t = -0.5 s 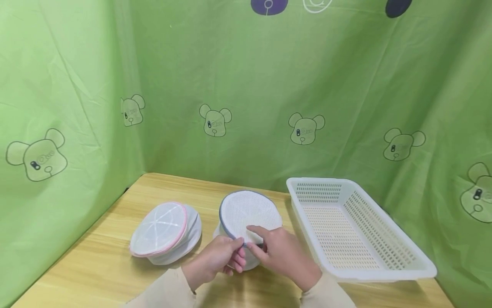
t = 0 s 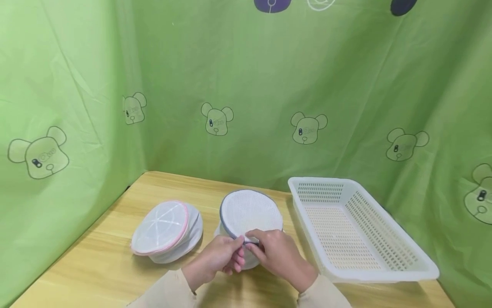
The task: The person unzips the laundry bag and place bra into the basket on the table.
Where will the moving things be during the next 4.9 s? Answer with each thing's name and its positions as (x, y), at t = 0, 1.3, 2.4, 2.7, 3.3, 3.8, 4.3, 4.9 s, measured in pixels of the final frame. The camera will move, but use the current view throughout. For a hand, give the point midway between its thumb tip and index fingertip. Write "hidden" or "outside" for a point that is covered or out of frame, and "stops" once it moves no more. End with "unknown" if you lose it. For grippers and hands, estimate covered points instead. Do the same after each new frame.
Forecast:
left hand: (257, 244) (246, 238) (245, 239) (247, 240) (246, 246) stops
right hand: (259, 240) (267, 241) (268, 242) (269, 239) (276, 223) (288, 207) (298, 195) (305, 191)

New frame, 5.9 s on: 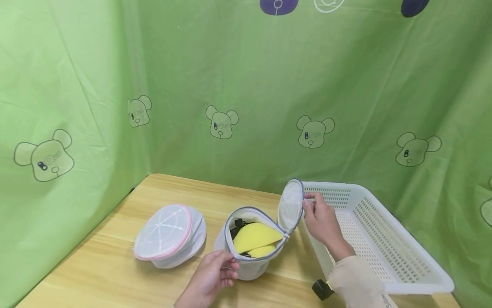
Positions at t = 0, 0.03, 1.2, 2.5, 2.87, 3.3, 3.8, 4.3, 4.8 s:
white mesh laundry bag with blue-gray zipper: (251, 244) (251, 244) (248, 245) (241, 247) stops
yellow bra with black straps: (256, 239) (256, 239) (256, 239) (256, 239) (256, 239) (240, 241) stops
right hand: (315, 197) (316, 196) (297, 208) (274, 221) (267, 226) (260, 236) (256, 241) stops

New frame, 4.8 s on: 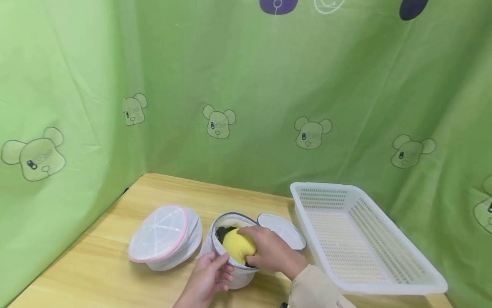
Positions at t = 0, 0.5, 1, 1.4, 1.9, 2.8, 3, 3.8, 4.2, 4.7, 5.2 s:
yellow bra with black straps: (240, 246) (240, 245) (242, 241) (244, 238) (246, 232) (256, 221) (259, 218) (274, 209) (282, 205) (292, 200) (301, 195)
right hand: (255, 242) (258, 240) (260, 236) (262, 232) (265, 228) (274, 217) (277, 216) (291, 207) (301, 203) (311, 200) (319, 196)

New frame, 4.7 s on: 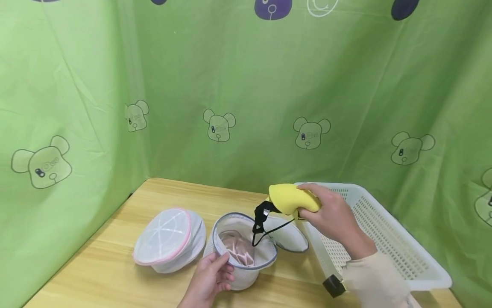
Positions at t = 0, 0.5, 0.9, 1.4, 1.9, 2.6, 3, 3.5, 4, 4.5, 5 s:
yellow bra with black straps: (291, 198) (300, 193) (308, 189) (321, 187) (340, 182) (356, 187) (357, 195) (356, 207) (353, 219) (350, 227) (349, 239)
right hand: (311, 198) (319, 194) (326, 191) (340, 189) (359, 185) (375, 190) (375, 198) (373, 209) (369, 220) (367, 228) (364, 233)

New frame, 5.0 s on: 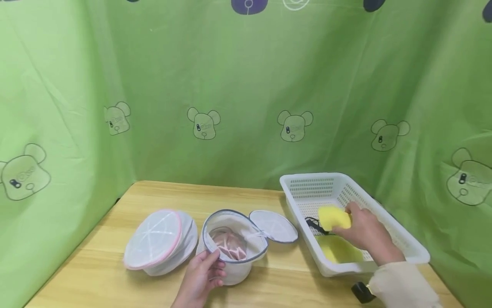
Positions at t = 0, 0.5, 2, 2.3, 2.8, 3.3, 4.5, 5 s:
yellow bra with black straps: (335, 226) (334, 238) (336, 244) stops
right hand: (349, 220) (348, 225) (288, 211) (277, 215) (255, 225) (240, 235) (233, 245) (231, 245)

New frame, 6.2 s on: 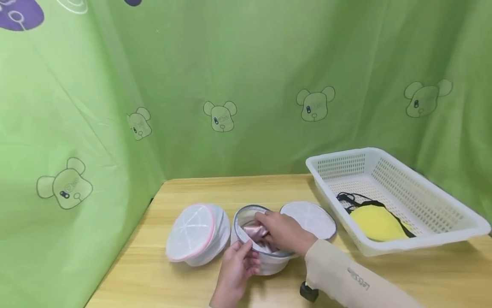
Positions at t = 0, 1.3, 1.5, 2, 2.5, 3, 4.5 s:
white mesh laundry bag with blue-gray zipper: (260, 241) (268, 239) (267, 239) (270, 239) (272, 242) stops
pink satin bra: (257, 234) (264, 228) (264, 226) (266, 224) (270, 225) (272, 222) (280, 212)
right hand: (272, 230) (279, 215) (279, 212) (283, 206) (287, 200) (292, 193) (305, 171)

